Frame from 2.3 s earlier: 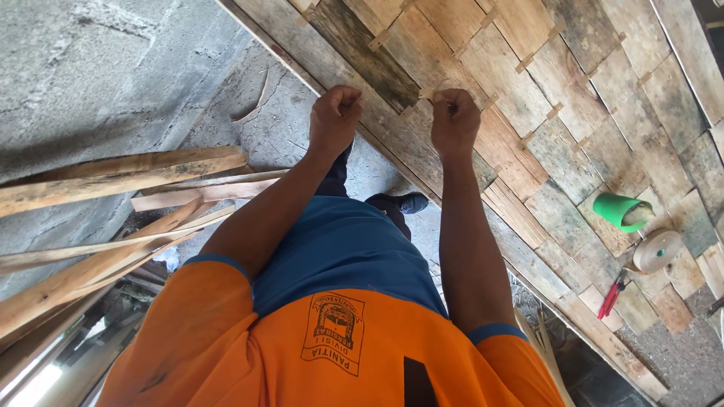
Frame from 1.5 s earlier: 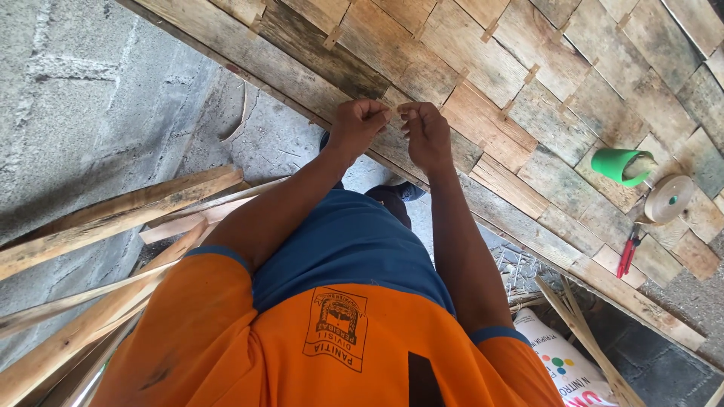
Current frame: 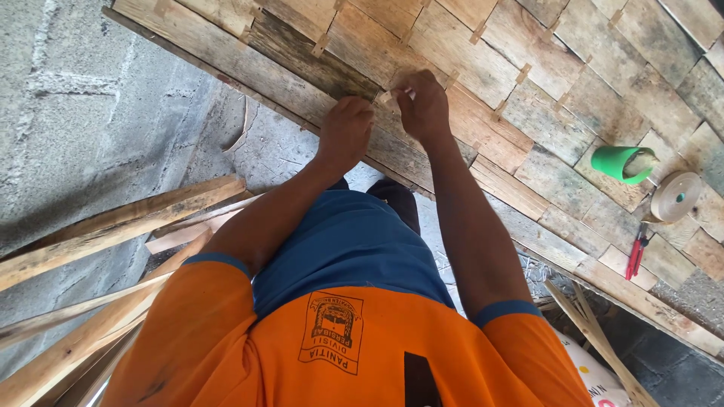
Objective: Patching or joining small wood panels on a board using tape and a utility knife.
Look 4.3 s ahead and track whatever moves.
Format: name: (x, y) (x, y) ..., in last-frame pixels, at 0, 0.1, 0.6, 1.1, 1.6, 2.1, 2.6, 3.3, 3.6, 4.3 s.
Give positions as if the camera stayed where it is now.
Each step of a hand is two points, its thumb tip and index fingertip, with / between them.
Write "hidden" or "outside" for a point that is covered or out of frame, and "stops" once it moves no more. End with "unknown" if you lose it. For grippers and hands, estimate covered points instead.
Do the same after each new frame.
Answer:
left hand: (370, 124)/(371, 118) (375, 130)/(373, 118) (372, 129)/(380, 110) (372, 130)/(383, 106) (372, 131)/(382, 103) (374, 131)/(383, 102) (381, 133)/(381, 88) (382, 142)/(386, 106) (382, 141)/(386, 112) (362, 125)/(330, 118)
right hand: (397, 90)/(400, 92) (393, 88)/(396, 86) (389, 85)/(393, 85) (388, 83)/(389, 85) (408, 69)/(399, 69) (383, 76)/(409, 63) (388, 83)/(412, 61) (506, 173)/(512, 166) (584, 247)/(595, 247) (612, 259)/(649, 259)

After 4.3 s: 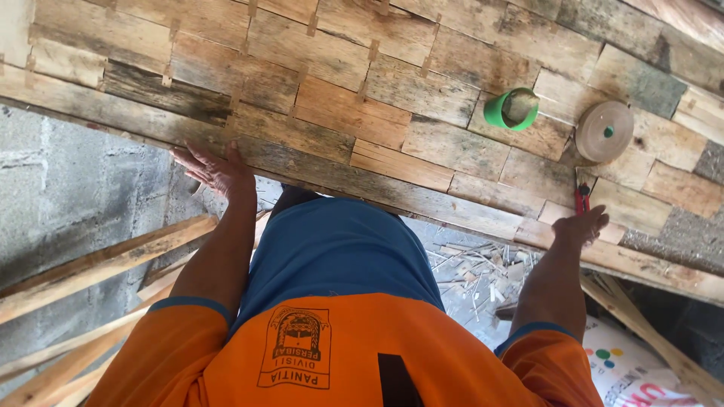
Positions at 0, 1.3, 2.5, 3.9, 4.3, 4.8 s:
red utility knife: (581, 198) (391, 117) (245, 103) (252, 76) (250, 71) (250, 70)
left hand: (234, 140)/(185, 138) (240, 181)/(206, 149) (240, 187)/(210, 151) (248, 190)/(208, 150) stops
right hand: (564, 217)/(603, 207) (385, 112)/(389, 110) (243, 107)/(251, 100) (249, 81)/(257, 77) (247, 77)/(255, 73) (249, 75)/(255, 70)

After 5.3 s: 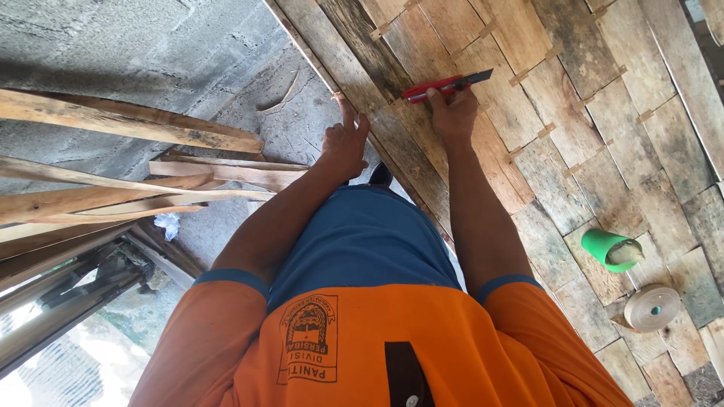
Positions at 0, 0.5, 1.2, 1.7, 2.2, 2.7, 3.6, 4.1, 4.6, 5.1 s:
red utility knife: (445, 87) (485, 64) (490, 51) (490, 60) (490, 59) (484, 62) (519, 37) (521, 45) stops
right hand: (437, 86)/(445, 85) (463, 63)/(471, 65) (481, 50)/(492, 47) (481, 57)/(491, 55) (470, 59)/(478, 58) (472, 65)/(482, 62) (508, 35)/(521, 39) (506, 42)/(518, 46) (502, 46)/(512, 49) (500, 50)/(511, 54)

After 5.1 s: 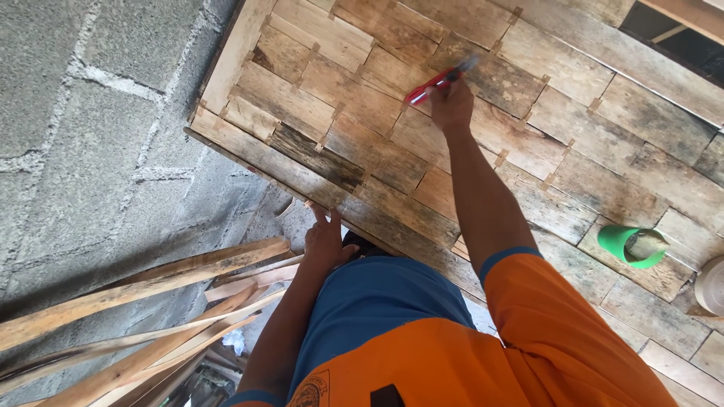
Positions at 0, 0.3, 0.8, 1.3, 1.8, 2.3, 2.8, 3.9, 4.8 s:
red utility knife: (439, 81) (461, 65) (463, 43) (469, 37) (480, 20) (479, 22) (542, 48) stops
left hand: (356, 248)/(331, 206) (356, 252)/(331, 209) (358, 250)/(329, 206) (357, 248)/(329, 203) (358, 249)/(329, 204) (357, 251)/(328, 205) (356, 253)/(326, 207) (353, 255)/(325, 210) (362, 191)/(340, 181)
right hand: (424, 92)/(436, 89) (444, 72)/(460, 71) (453, 44)/(466, 43) (455, 39)/(465, 42) (467, 18)/(481, 20) (468, 22)/(487, 29) (531, 41)/(544, 43) (520, 42)/(535, 47) (515, 53)/(529, 60)

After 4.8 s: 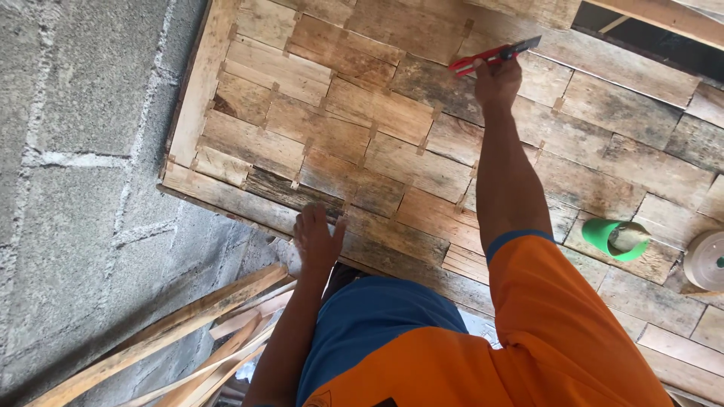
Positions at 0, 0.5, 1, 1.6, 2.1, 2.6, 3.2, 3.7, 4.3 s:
red utility knife: (492, 57) (505, 49) (505, 36) (500, 41) (541, 91) (539, 96) (500, 153) (441, 210) (494, 250)
left hand: (345, 222)/(322, 216) (364, 225)/(336, 191) (363, 224)/(336, 191) (362, 224)/(337, 190) (364, 225)/(335, 190) (365, 225)/(336, 190) (364, 228)/(333, 192) (366, 233)/(335, 193) (376, 230)/(336, 195)
right hand: (470, 63)/(485, 67) (494, 40)/(501, 46) (493, 26)/(502, 35) (485, 41)/(501, 47) (529, 87)/(538, 94) (531, 91)/(540, 96) (495, 156)/(495, 156) (443, 228)/(448, 221) (487, 256)/(489, 255)

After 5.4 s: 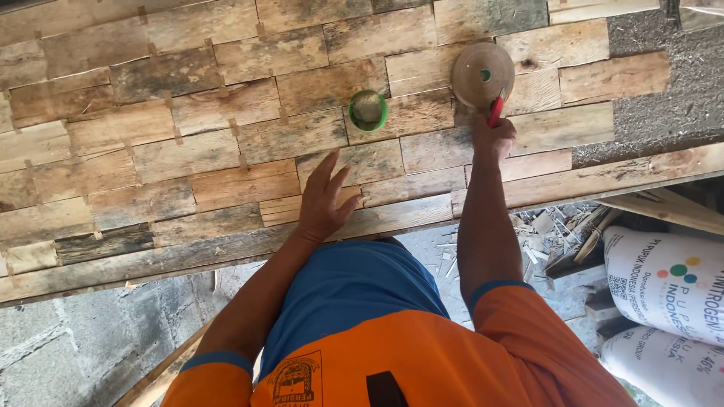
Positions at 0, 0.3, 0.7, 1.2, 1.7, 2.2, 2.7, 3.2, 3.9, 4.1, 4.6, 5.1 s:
red utility knife: (497, 109) (504, 119) (503, 151) (489, 179) (495, 145) (491, 140) (491, 141) (488, 148) (487, 164) stops
short strip of brown tape: hidden hidden hidden hidden hidden hidden hidden (478, 115) (423, 143) (392, 143) (352, 147) (341, 145)
left hand: (362, 196)/(346, 165) (399, 178)/(394, 157) (472, 132)/(479, 127) (479, 121)/(481, 123) (472, 117)/(479, 113) (480, 121)/(486, 113) (482, 121)/(488, 115) (475, 125)/(493, 95) (417, 151)/(413, 106) (382, 148)/(376, 115) (345, 145)/(348, 142) (334, 143)/(333, 141)
right hand: (478, 113)/(488, 124) (490, 113)/(494, 124) (496, 145)/(503, 146) (492, 172)/(496, 164) (503, 143)/(508, 135) (498, 139)/(503, 131) (497, 139)/(501, 133) (493, 146)/(498, 136) (430, 146)/(427, 134) (400, 142)/(400, 139) (362, 144)/(360, 141) (352, 143)/(353, 142)

